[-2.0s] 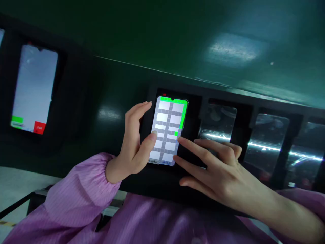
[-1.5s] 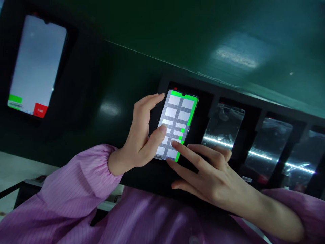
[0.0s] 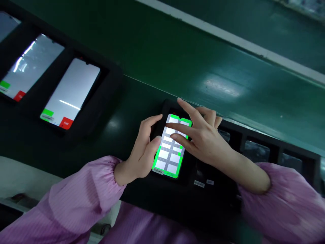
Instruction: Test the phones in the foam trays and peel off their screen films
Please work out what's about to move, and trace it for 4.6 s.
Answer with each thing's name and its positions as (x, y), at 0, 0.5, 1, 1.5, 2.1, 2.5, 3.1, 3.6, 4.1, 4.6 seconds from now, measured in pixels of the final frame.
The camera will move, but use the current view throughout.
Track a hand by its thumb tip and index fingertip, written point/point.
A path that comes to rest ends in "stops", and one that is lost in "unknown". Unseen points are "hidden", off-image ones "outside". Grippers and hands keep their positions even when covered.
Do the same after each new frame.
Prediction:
left hand: (159, 138)/(161, 116) (159, 138)/(161, 116) (160, 139)/(161, 116) (159, 138)/(161, 117) (159, 138)/(162, 117) (160, 138)/(163, 117) (159, 138)/(162, 117) (159, 138)/(161, 117) (159, 138)/(161, 117) (162, 146)/(153, 120)
right hand: (171, 135)/(166, 126) (184, 126)/(178, 120) (173, 186)/(168, 167) (168, 180)/(163, 162) (191, 159)/(186, 144) (174, 170)/(170, 154) (191, 161)/(183, 147) (168, 147)/(165, 135) (195, 144)/(188, 133) (264, 210)/(252, 200)

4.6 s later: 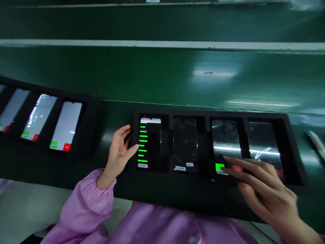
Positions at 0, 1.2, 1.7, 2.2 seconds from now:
left hand: (140, 145)/(129, 128) (143, 161)/(133, 146) (150, 161)/(151, 151) (203, 145)/(202, 133)
right hand: (236, 177)/(221, 169) (241, 184)/(231, 172) outside/(306, 175) (295, 127)/(266, 133)

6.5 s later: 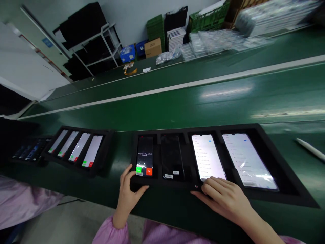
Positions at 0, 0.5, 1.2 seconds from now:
left hand: (144, 183)/(137, 173) (142, 146)/(142, 140) (142, 150)/(142, 144)

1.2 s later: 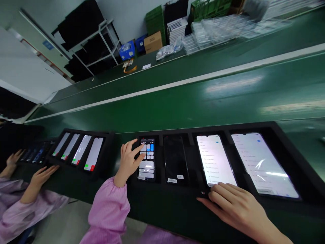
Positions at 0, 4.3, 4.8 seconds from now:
black foam tray of phones: (193, 163) (222, 97) (222, 97)
black foam tray of phones: (76, 150) (190, 166) (196, 166)
clear screen film with label: (94, 154) (264, 163) (291, 171)
clear screen film with label: (81, 150) (213, 162) (224, 165)
clear screen film with label: (70, 147) (176, 162) (178, 166)
clear screen film with label: (61, 144) (142, 161) (140, 160)
left hand: (143, 152)/(144, 145) (115, 159)/(123, 158) (107, 161)/(117, 148)
right hand: (203, 191)/(216, 203) outside/(322, 146) outside/(309, 140)

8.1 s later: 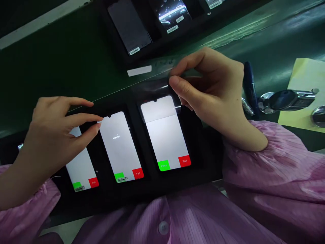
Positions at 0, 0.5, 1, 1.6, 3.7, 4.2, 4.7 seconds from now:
black foam tray of phones: (99, 156) (99, 156) (99, 156) (99, 156) (99, 156) (99, 156) (109, 156)
clear screen film with label: (155, 91) (163, 135) stops
clear screen film with label: (121, 147) (121, 147) (119, 170) (124, 118) (147, 141) stops
clear screen film with label: (81, 166) (81, 166) (81, 166) (81, 166) (81, 166) (77, 175) (76, 133)
left hand: (96, 121)/(99, 121) (125, 216)/(130, 213) (73, 179)/(86, 183) (73, 137)/(77, 132) (85, 194)/(91, 201) (48, 188)/(59, 189) (22, 168)/(31, 145)

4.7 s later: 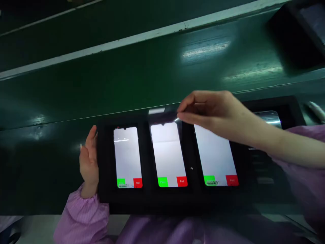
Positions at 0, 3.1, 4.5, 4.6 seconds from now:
black foam tray of phones: (190, 159) (164, 157) (172, 166) (173, 167)
clear screen film with label: (164, 125) (170, 154) stops
clear screen film with label: (127, 157) (130, 115) (120, 140) (117, 152)
left hand: (85, 147)/(96, 126) (94, 160)/(111, 147) (115, 211)/(103, 180) (116, 213)/(103, 180)
right hand: (178, 115)/(180, 115) (138, 118)/(141, 116) (131, 145)/(135, 139) (134, 167)/(129, 154)

